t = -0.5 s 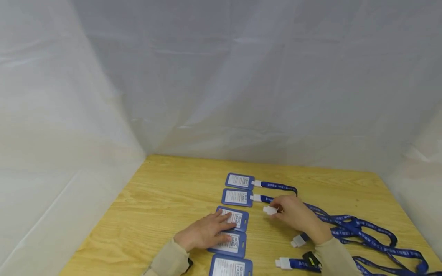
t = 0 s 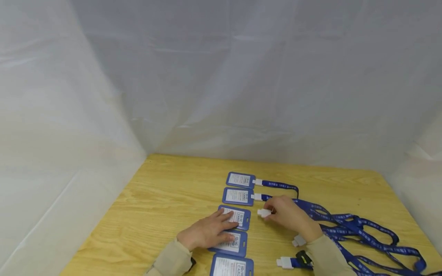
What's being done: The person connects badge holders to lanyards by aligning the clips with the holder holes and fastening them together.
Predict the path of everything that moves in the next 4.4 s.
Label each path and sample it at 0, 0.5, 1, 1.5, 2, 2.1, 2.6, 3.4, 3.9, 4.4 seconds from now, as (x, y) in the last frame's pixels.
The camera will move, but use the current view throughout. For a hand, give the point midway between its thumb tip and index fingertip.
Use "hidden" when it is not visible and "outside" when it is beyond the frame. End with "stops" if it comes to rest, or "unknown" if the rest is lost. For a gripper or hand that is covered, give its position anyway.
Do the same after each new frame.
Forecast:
right hand: (256, 213) (251, 219) (250, 218) (251, 215) (253, 215) (253, 214) (254, 211) (289, 243) (288, 241) (282, 235)

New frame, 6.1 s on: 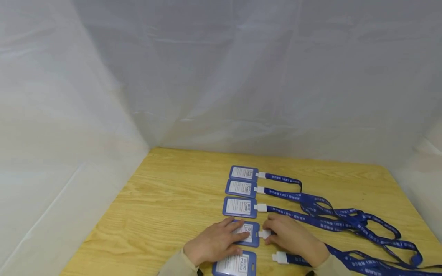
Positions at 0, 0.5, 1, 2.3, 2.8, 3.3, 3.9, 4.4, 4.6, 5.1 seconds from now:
blue lanyard with white clip: (281, 258) (281, 258) (281, 258) (281, 258) (281, 255) (277, 260) (271, 264) stops
left hand: (241, 240) (242, 239) (244, 239) (245, 237) (240, 241) (236, 260) (236, 261) (240, 265) stops
right hand: (255, 233) (255, 232) (255, 231) (273, 258) (274, 256) (271, 260) (263, 265) (261, 264) (261, 265) (259, 267)

